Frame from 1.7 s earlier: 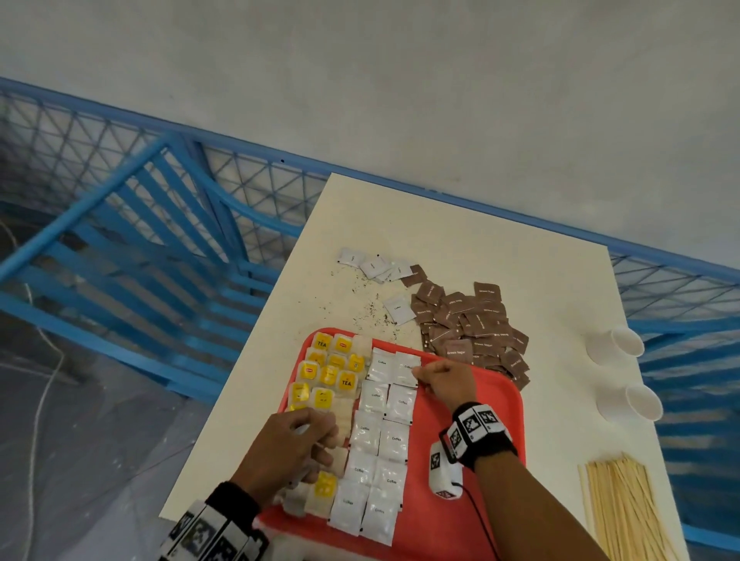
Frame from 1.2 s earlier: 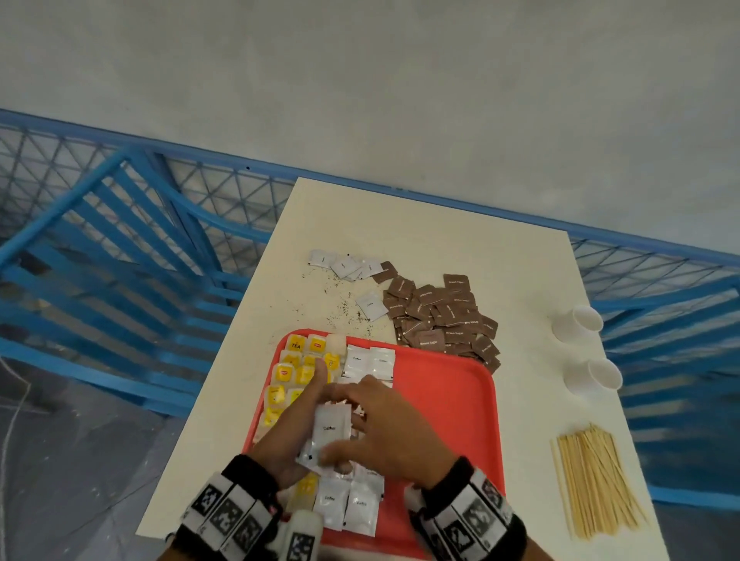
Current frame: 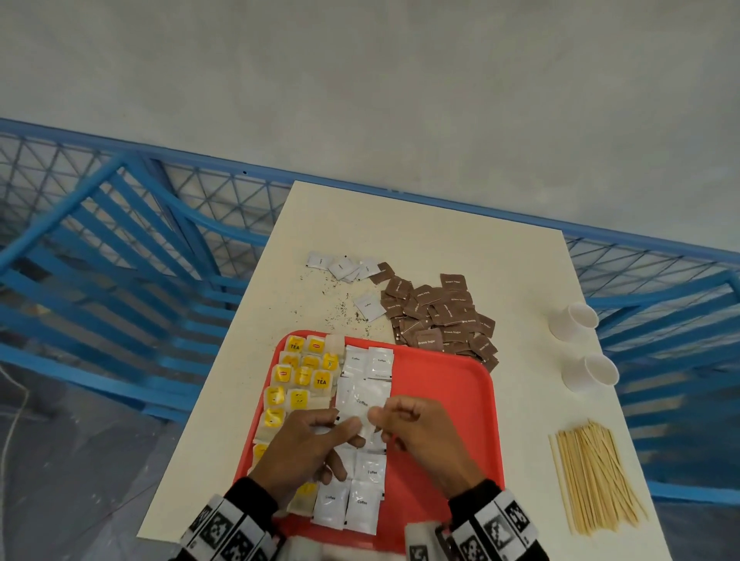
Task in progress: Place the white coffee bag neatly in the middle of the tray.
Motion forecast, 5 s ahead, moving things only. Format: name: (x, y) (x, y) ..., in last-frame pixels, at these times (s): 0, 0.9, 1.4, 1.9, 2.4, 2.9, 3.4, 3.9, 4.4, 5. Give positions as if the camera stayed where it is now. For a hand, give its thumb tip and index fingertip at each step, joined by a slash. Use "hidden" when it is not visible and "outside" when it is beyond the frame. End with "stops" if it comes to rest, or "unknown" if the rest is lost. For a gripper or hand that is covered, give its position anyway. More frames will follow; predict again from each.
white coffee sachet: (369, 405) (348, 394) (351, 390) stops
white coffee sachet: hidden (275, 459) (347, 430) (381, 436) (366, 431) (363, 431) (374, 399) stops
left hand: (361, 419)/(361, 434) (284, 391)/(309, 410) (365, 402)/(372, 408) (373, 434)/(364, 447) (363, 413)/(359, 434) (357, 431)/(352, 448) (320, 407)/(303, 436) (351, 391)/(344, 400) (356, 399)/(358, 393) (362, 397)/(365, 385)
right hand: (370, 410)/(375, 424) (364, 380)/(369, 393) (350, 426)/(362, 432) (376, 396)/(382, 421) (369, 420)/(379, 449) (370, 423)/(373, 438) (382, 399)/(389, 416) (392, 390)/(395, 399) (396, 404)/(389, 402) (389, 406)/(388, 412)

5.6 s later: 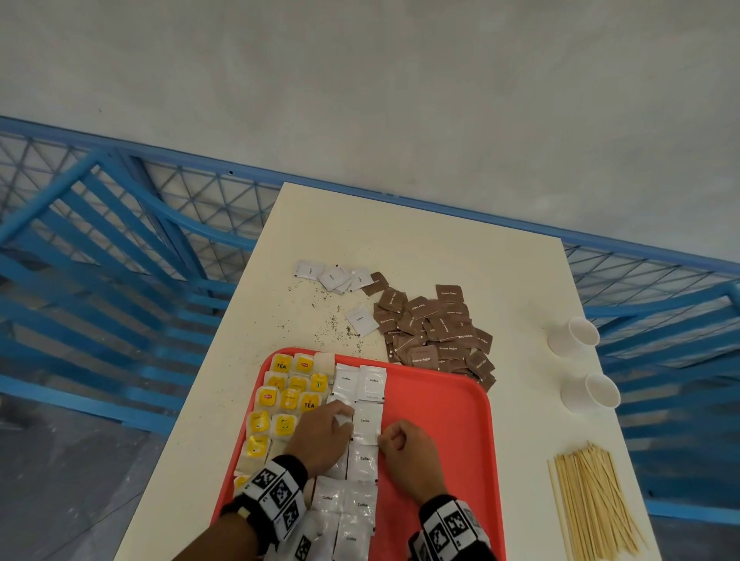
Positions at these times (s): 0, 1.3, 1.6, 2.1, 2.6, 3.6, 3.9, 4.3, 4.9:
bunch of white coffee sachets: (334, 278) (336, 277) (329, 280) (312, 288) (256, 323) (368, 445) (351, 461) (333, 471) (316, 516)
white coffee sachet: hidden hidden hidden hidden hidden hidden hidden (373, 460) (354, 510)
left hand: (349, 420)/(355, 413) (311, 277)/(304, 263) (311, 296)/(299, 293) (315, 274)/(333, 283) (272, 319)/(283, 306) (393, 438)/(381, 429) (382, 443)/(370, 449) (366, 466)/(355, 450) (352, 530)/(340, 510)
right hand: (381, 436)/(381, 443) (361, 286)/(374, 287) (363, 279)/(371, 279) (315, 297)/(327, 282) (318, 282)/(335, 270) (383, 453)/(388, 438) (365, 471)/(383, 458) (365, 458)/(363, 457) (360, 515)/(367, 517)

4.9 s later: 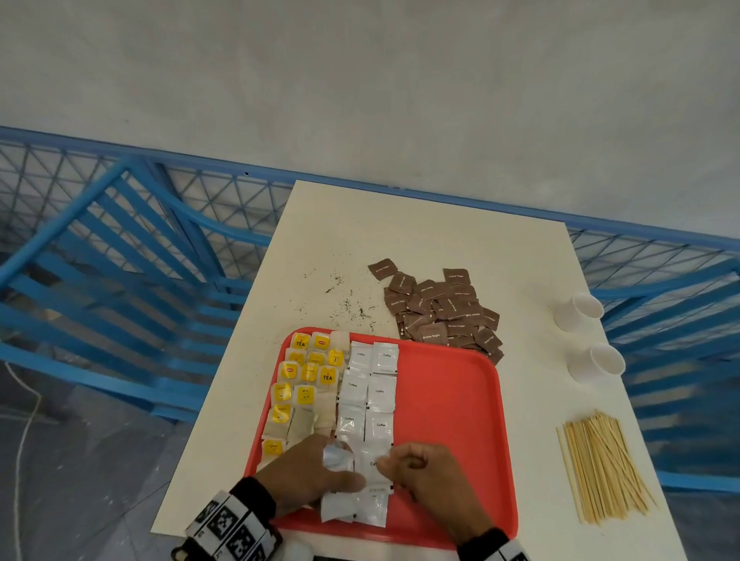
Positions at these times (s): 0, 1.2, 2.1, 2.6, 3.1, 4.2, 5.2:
bunch of white coffee sachets: (338, 459) (293, 411) (340, 423) (294, 451) (296, 448) (343, 421) (252, 463)
white coffee sachet: hidden (310, 444) (390, 400) (384, 432) (378, 424) hidden (375, 421)
white coffee sachet: hidden hidden hidden hidden hidden (381, 412) (348, 461)
left hand: (371, 475)/(359, 459) (324, 404)/(323, 415) (373, 406)/(370, 417) (322, 429)/(327, 438) (314, 410)/(327, 427) (383, 428)/(370, 418) (284, 439)/(257, 482)
right hand: (377, 463)/(384, 467) (312, 433)/(328, 454) (387, 402)/(391, 415) (393, 436)/(400, 444) (391, 428)/(390, 435) (382, 400)/(389, 411) (368, 470)/(367, 475)

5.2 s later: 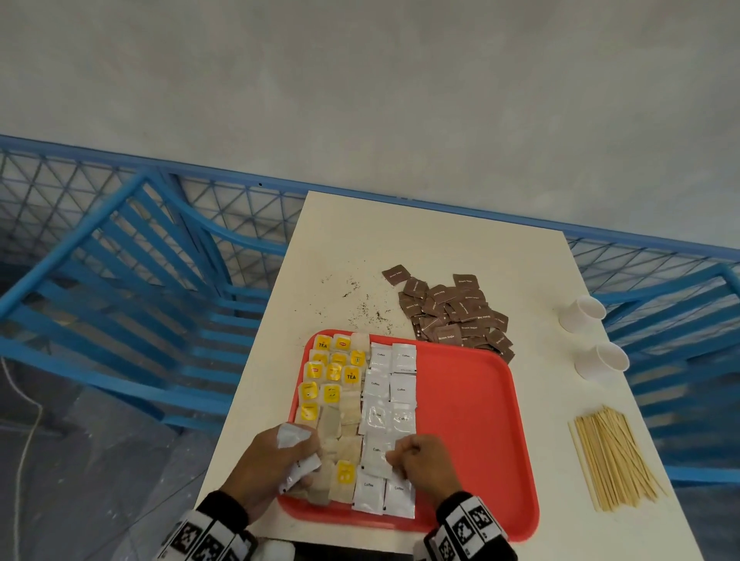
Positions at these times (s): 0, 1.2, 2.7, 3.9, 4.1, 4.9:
bunch of white coffee sachets: (296, 452) (356, 431) (346, 438) hidden hidden hidden
white coffee sachet: hidden (386, 422) (399, 458) stops
white coffee sachet: hidden hidden hidden (382, 434) (374, 484) (373, 488)
left hand: (324, 430)/(301, 470) (385, 429)/(380, 428) (344, 391)/(368, 417) (355, 457)/(341, 470) (330, 446)/(316, 471) (359, 421)/(339, 446)
right hand: (396, 464)/(397, 467) (401, 412)/(402, 421) (392, 418)/(418, 439) (394, 421)/(394, 437) (405, 464)/(392, 475) (396, 428)/(417, 442)

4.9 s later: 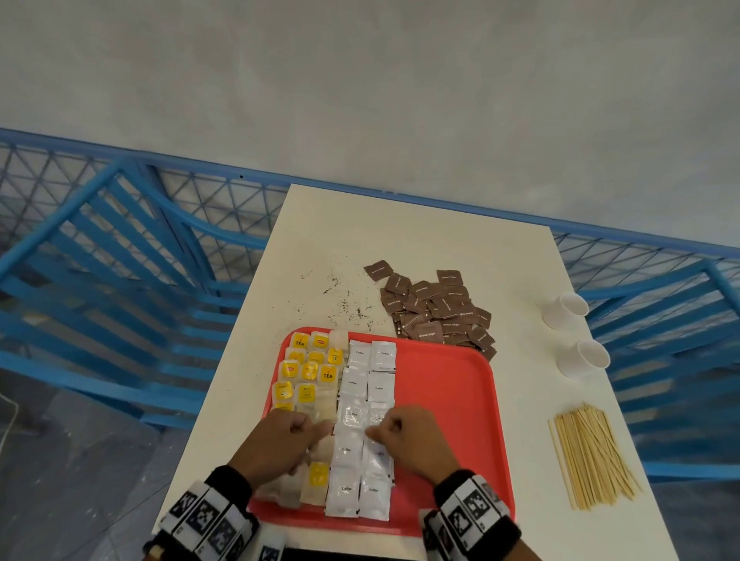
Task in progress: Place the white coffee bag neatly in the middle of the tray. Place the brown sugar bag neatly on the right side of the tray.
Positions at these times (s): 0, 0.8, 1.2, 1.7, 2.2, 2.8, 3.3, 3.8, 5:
bunch of brown sugar sachets: hidden (440, 296) (440, 296) (497, 298) (427, 276) (398, 296) (400, 282) (371, 293) (380, 323)
left hand: (331, 422)/(309, 448) (401, 300)/(388, 310) (416, 286)/(405, 292) (435, 287)/(419, 281) (399, 263)/(421, 277) (377, 298)/(399, 296) (375, 281)/(385, 277) (367, 306)/(373, 298) (386, 328)/(372, 344)
right hand: (371, 428)/(391, 443) (420, 330)/(407, 309) (433, 324)/(434, 322) (475, 322)/(474, 319) (407, 282)/(410, 302) (403, 288)/(411, 304) (403, 300)/(409, 308) (390, 289)/(400, 279) (393, 323)/(391, 345)

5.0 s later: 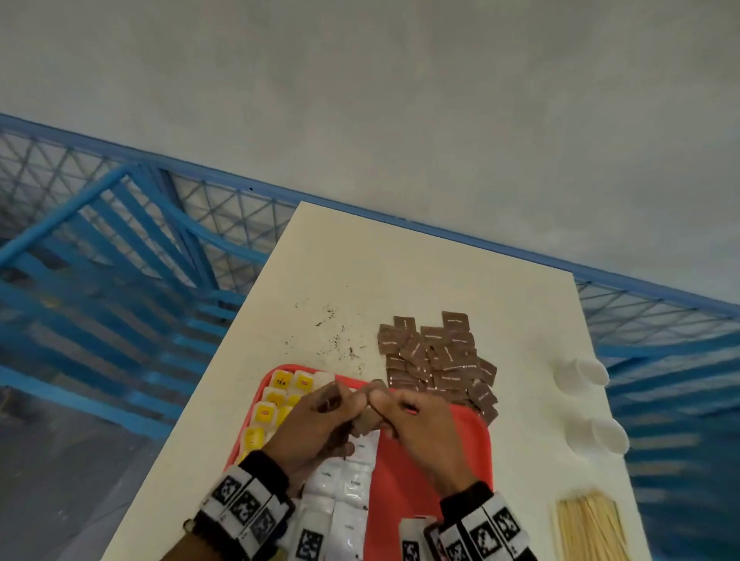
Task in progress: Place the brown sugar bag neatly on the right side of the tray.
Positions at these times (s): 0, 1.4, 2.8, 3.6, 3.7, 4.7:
bunch of brown sugar sachets: (347, 419) (344, 537) (323, 516) (350, 497) (353, 505) (350, 522)
brown sugar sachet: (369, 407) (398, 523) (407, 432) stops
brown sugar sachet: hidden hidden hidden (402, 510) (399, 532) (405, 508)
left hand: (368, 398)/(350, 412) (383, 493)/(367, 513) (328, 442)/(369, 498) (395, 496)/(378, 519) (395, 510)/(379, 535) (400, 503)/(376, 521)
right hand: (376, 392)/(371, 418) (417, 496)/(403, 510) (380, 455)/(380, 462) (400, 503)/(399, 493) (397, 500)/(392, 505) (431, 502)/(442, 522)

